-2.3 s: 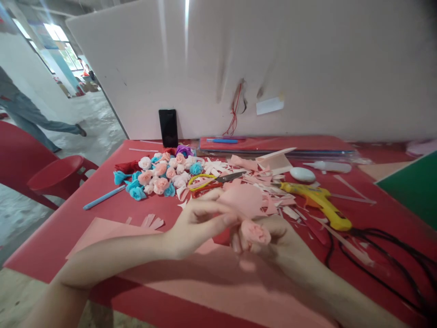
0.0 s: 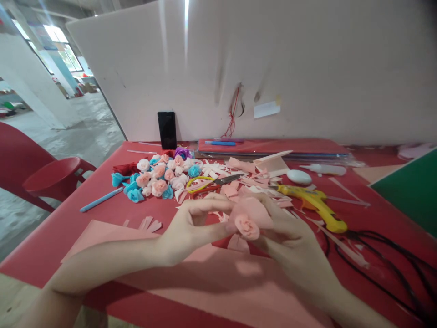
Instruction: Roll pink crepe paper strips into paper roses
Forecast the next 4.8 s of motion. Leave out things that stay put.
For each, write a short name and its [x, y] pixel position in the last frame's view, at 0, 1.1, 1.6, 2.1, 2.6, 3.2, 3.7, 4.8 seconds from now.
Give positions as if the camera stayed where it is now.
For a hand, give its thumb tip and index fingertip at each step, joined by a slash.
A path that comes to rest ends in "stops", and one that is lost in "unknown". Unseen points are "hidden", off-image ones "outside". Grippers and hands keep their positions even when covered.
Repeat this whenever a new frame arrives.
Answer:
pink paper rose on a wire stem: [247, 227] [259, 264] [244, 239] [235, 217] [238, 220] [237, 219] [248, 205] [235, 218]
pink crepe paper petal: [250, 210] [259, 247] [244, 224] [235, 205] [238, 209] [236, 206] [237, 202] [239, 229]
left hand: [242, 228]/[245, 215] [263, 268]/[274, 264] [249, 243]/[249, 238] [239, 222]/[238, 220] [239, 223]/[239, 221] [246, 220]/[243, 225] [232, 205]/[231, 202] [238, 223]/[217, 214]
right hand: [233, 222]/[238, 243] [231, 247]/[241, 268] [226, 243]/[234, 249] [235, 223]/[237, 209] [234, 221]/[236, 220] [237, 219]/[235, 228] [242, 216]/[243, 226] [233, 226]/[236, 248]

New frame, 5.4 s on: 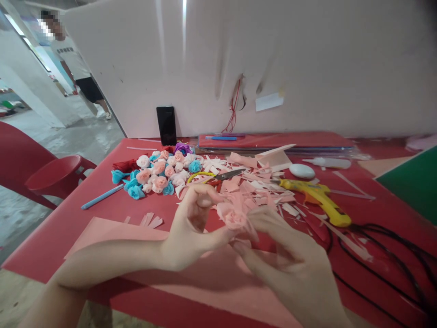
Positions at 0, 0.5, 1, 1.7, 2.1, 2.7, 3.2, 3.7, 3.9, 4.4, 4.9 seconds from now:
pink paper rose on a wire stem: [234, 218] [222, 234] [216, 242] [216, 245] [219, 243] [222, 230] [222, 231] [220, 233] [222, 233] [224, 229] [225, 225]
pink crepe paper petal: [240, 228] [240, 237] [235, 248] hidden hidden hidden hidden hidden hidden hidden hidden
left hand: [240, 224]/[217, 203] [233, 245]/[240, 213] [224, 253]/[254, 255] [214, 254]/[260, 269] [219, 247]/[254, 264] [228, 235]/[252, 227] [227, 234]/[253, 226] [221, 247]/[255, 244] [225, 242]/[253, 240] [226, 236]/[253, 231] [231, 233]/[252, 225]
right hand: [232, 233]/[249, 252] [248, 240]/[249, 267] [247, 254]/[242, 269] [240, 249]/[239, 273] [239, 240]/[240, 263] [250, 234]/[235, 242] [252, 232]/[237, 245] [243, 236]/[248, 270] [248, 240]/[241, 263] [259, 251]/[234, 231] [257, 236]/[235, 229]

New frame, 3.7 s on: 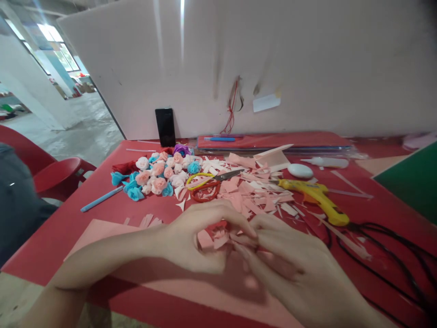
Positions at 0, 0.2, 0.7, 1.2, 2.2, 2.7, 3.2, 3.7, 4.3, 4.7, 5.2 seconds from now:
pink paper rose on a wire stem: [218, 233] [221, 233] [222, 229] [223, 225] [240, 208] [240, 200] [242, 205] [246, 214] [250, 230] [260, 244] [255, 253]
left hand: [220, 247]/[253, 244] [223, 242]/[250, 239] [224, 236]/[250, 230] [229, 233]/[249, 225] [226, 195]/[229, 205] [230, 199]/[230, 209] [240, 216]/[231, 219] [239, 222]/[231, 229] [243, 226]/[234, 243] [244, 237]/[241, 253] [239, 229]/[231, 247]
right hand: [241, 236]/[246, 269] [246, 239]/[239, 262] [257, 251]/[232, 232] [254, 236]/[233, 229] [245, 208]/[240, 231] [243, 204]/[241, 236] [242, 211]/[235, 239] [244, 215]/[239, 238] [246, 222]/[232, 239] [244, 236]/[248, 254] [249, 240]/[245, 259]

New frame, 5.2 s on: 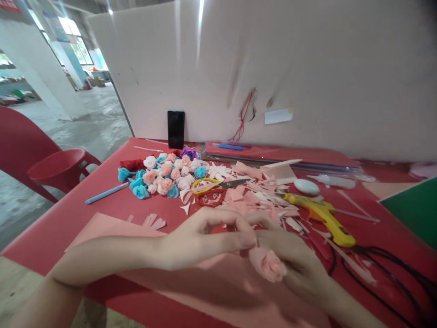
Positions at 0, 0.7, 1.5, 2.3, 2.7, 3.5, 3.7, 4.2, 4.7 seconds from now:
pink paper rose on a wire stem: [270, 265] [266, 243] [251, 230] [249, 220] [255, 233] [276, 200] [275, 193] [270, 196] [273, 196]
left hand: [254, 239]/[247, 256] [248, 225]/[258, 235] [250, 236]/[255, 235] [251, 225]/[253, 221] [250, 235]/[254, 226] [245, 240]/[249, 241] [246, 252]/[252, 246] [244, 251]/[246, 256] [239, 233]/[241, 241]
right hand: [265, 251]/[255, 270] [255, 234]/[241, 259] [251, 230]/[240, 254] [250, 223]/[246, 247] [249, 225]/[246, 253] [271, 210]/[262, 223] [269, 205]/[263, 219] [268, 208]/[259, 218] [267, 206]/[261, 224]

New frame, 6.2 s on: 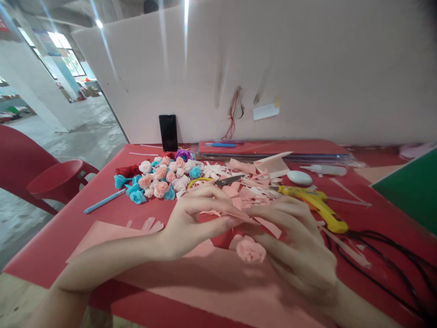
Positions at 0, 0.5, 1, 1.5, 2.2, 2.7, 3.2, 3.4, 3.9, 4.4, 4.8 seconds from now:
pink paper rose on a wire stem: [251, 250] [254, 242] [253, 238] [250, 236] [243, 225] [243, 221] [253, 206] [254, 206] [248, 210] [246, 217] [240, 215]
pink crepe paper petal: [259, 221] [246, 223] [247, 226] [250, 220] [255, 210] [254, 207] [239, 207] [237, 212] [233, 220] [236, 230] [235, 232]
left hand: [242, 217]/[254, 222] [244, 223]/[271, 232] [239, 227]/[271, 238] [243, 233]/[265, 245] [246, 228]/[259, 238] [247, 225]/[252, 231] [234, 215]/[240, 235] [237, 215]/[247, 235] [242, 217]/[248, 236] [247, 223]/[243, 236] [239, 219]/[230, 232]
right hand: [259, 231]/[233, 230] [256, 224]/[244, 239] [251, 223]/[247, 247] [245, 226]/[245, 248] [245, 219]/[245, 243] [248, 216]/[237, 227] [240, 217]/[245, 237] [241, 220]/[246, 240] [233, 226]/[234, 234] [235, 229]/[240, 248] [237, 235]/[248, 257]

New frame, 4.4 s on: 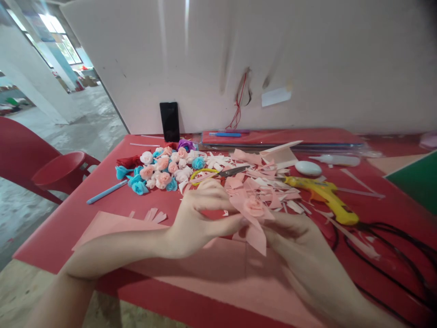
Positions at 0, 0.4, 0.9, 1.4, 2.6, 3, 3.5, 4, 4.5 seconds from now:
pink paper rose on a wire stem: [254, 208] [247, 206] [250, 213] [257, 207] [283, 270] [278, 276] [254, 250] [238, 239] [232, 232]
pink crepe paper petal: [251, 223] [249, 225] [252, 225] [256, 215] [266, 251] [261, 255] [266, 257] [247, 242] [240, 235]
left hand: [257, 214]/[251, 227] [246, 210]/[237, 224] [253, 215]/[242, 228] [260, 214]/[239, 208] [264, 242]/[256, 250] [259, 258]/[260, 259] [262, 263]/[257, 246] [240, 241]/[248, 238] [235, 233]/[242, 239]
right hand: [242, 220]/[246, 240] [244, 226]/[256, 249] [247, 221]/[251, 249] [248, 221]/[248, 243] [269, 252]/[253, 246] [273, 253]/[250, 254] [261, 239]/[256, 267] [258, 236]/[255, 261] [245, 232]/[249, 249]

